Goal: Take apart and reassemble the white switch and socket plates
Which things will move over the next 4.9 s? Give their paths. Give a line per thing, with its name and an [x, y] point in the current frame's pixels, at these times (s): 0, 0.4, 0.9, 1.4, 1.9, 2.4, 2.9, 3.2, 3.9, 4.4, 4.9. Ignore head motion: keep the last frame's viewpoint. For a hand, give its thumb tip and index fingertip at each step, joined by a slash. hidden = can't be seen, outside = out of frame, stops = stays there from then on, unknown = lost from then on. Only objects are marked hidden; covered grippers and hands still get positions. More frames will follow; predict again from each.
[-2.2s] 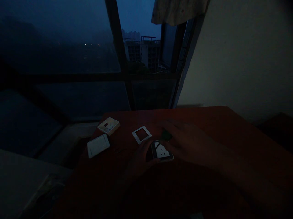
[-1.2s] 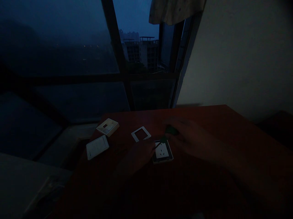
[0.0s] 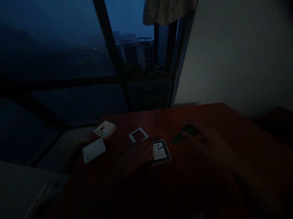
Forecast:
green-handled screwdriver: [177, 138] [191, 140] [173, 141] [175, 138] [174, 139] [173, 140] [171, 142] [170, 141] [170, 140] [169, 145] [171, 150]
white socket module with dark rim: [159, 151] [157, 150] [158, 144] [160, 141] [159, 142] [159, 143] [158, 145] [157, 144] [157, 143] [154, 151] [139, 155]
left hand: [152, 152]/[152, 152] [149, 150]/[150, 151] [149, 146]/[151, 146] [151, 143]/[154, 140] [153, 146]/[147, 136] [151, 145]/[153, 144] [150, 147]/[151, 146] [143, 144]/[143, 142] [122, 145]/[123, 143] [156, 163]/[154, 141] [139, 164]/[137, 146]
right hand: [186, 134]/[181, 127] [193, 125]/[192, 126] [162, 144]/[161, 141] [165, 140]/[164, 138] [164, 142]/[162, 139] [164, 142]/[163, 140] [162, 144]/[162, 141] [162, 144]/[161, 140] [162, 142]/[161, 141] [161, 148]/[159, 147] [168, 151]/[165, 143]

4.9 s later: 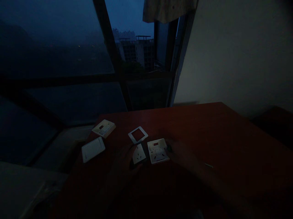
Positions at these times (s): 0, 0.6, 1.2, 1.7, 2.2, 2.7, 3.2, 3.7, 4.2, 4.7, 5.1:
green-handled screwdriver: [170, 148] [171, 142] [171, 142] [168, 144] [167, 147] [167, 141] [158, 149] [156, 152] [156, 153] [159, 153] [158, 155]
white socket module with dark rim: [139, 154] [143, 157] [143, 157] [143, 157] [143, 157] [143, 157] [143, 157] [143, 157] [143, 158] [147, 160] [148, 162]
white square cover frame: [138, 135] [138, 135] [138, 135] [138, 135] [140, 134] [148, 141] [144, 154] [144, 157] [144, 159] [147, 159] [148, 162]
white square mounting box: [158, 151] [157, 143] [124, 128] [122, 127] stops
left hand: [138, 163]/[137, 145] [153, 158]/[151, 135] [126, 135]/[123, 123] [130, 135]/[134, 129] [142, 140]/[142, 141] [149, 153]/[149, 153] [138, 159]/[138, 149] [139, 164]/[138, 147] [137, 163]/[140, 147] [145, 170]/[143, 148] [148, 176]/[146, 149]
right hand: [168, 150]/[164, 142] [167, 143]/[162, 134] [166, 141]/[162, 135] [165, 145]/[159, 140] [164, 147]/[159, 142] [159, 140]/[157, 140] [154, 152]/[154, 154] [153, 156]/[153, 156] [154, 157]/[150, 152] [156, 157]/[150, 148] [156, 162]/[148, 148]

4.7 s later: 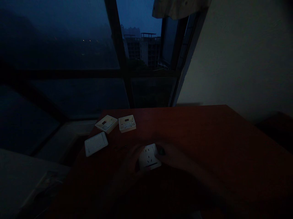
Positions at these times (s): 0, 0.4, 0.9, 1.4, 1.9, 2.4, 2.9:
green-handled screwdriver: [162, 151] [161, 154] [167, 157] [167, 155] [148, 140] [140, 134] [139, 134]
white socket module with dark rim: [149, 157] [151, 159] [152, 157] [140, 139] [126, 135] [126, 135] [126, 137]
white square cover frame: [149, 157] [151, 159] [152, 157] [140, 139] [126, 135] [126, 135] [126, 137]
left hand: [147, 167]/[145, 146] [148, 173]/[148, 146] [150, 170]/[150, 146] [140, 144]/[140, 137] [128, 139]/[127, 132] [128, 140]/[126, 132] [136, 151]/[139, 148]
right hand: [157, 155]/[152, 146] [157, 160]/[150, 145] [159, 156]/[153, 143] [164, 138]/[163, 137] [158, 138]/[157, 132] [153, 134]/[152, 125] [165, 142]/[163, 136]

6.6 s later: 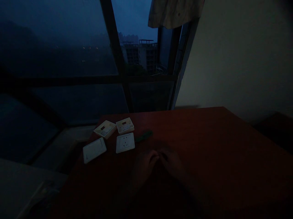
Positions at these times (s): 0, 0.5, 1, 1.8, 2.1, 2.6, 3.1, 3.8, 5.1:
left hand: [158, 156]/[161, 159] [157, 156]/[154, 163] [155, 155]/[155, 160] [156, 158]/[156, 159] [155, 158]/[156, 159] [154, 158]/[156, 160] [155, 158]/[156, 159] [155, 157]/[156, 160] [127, 149]/[131, 131]

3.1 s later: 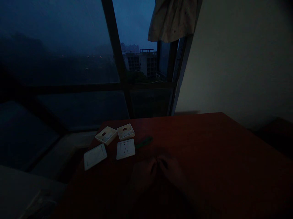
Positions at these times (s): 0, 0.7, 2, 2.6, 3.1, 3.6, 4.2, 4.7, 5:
green-handled screwdriver: [138, 145] [138, 145] [138, 145] [138, 145] [138, 147] [162, 147] [166, 150] [165, 150] [168, 148]
white socket module with dark rim: [126, 148] [126, 148] [128, 148] [152, 168] [151, 168] [154, 167] stops
white square cover frame: [126, 148] [126, 148] [128, 148] [152, 168] [151, 168] [154, 167] stops
left hand: [155, 165]/[157, 167] [155, 164]/[156, 167] [128, 156]/[132, 138] [154, 173]/[153, 158] [149, 184]/[147, 156] [155, 183]/[152, 156] [141, 144]/[144, 144] [126, 154]/[127, 155] [128, 138]/[130, 135]
right hand: [160, 161]/[155, 162] [160, 160]/[155, 162] [160, 160]/[155, 162] [160, 145]/[156, 143] [146, 147]/[142, 143] [166, 151]/[163, 150] [169, 153]/[167, 152] [168, 154]/[167, 153] [171, 152]/[169, 152]

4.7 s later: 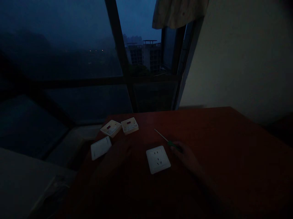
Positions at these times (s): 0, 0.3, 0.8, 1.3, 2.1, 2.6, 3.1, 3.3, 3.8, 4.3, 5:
green-handled screwdriver: [169, 143] [172, 142] [182, 138] [182, 136] [190, 182] [187, 194] [188, 195] [188, 194] [189, 197] [190, 199] [187, 195]
white square mounting box: [130, 126] [130, 126] [157, 130] [170, 139] [174, 148] stops
left hand: [130, 146]/[131, 147] [131, 131]/[134, 129] [163, 137]/[163, 134] [166, 149]/[166, 135] [159, 168]/[157, 147] [159, 167]/[157, 148] [160, 167]/[158, 148] [160, 168]/[158, 148] [159, 169]/[159, 148] stops
right hand: [172, 147]/[170, 146] [174, 145]/[173, 145] [180, 140]/[179, 142] [180, 140]/[179, 140] [194, 191]/[189, 179] [193, 206]/[187, 191] [193, 208]/[187, 192] [193, 208]/[188, 192] [196, 210]/[189, 194] [198, 214]/[191, 197] [192, 208]/[186, 191]

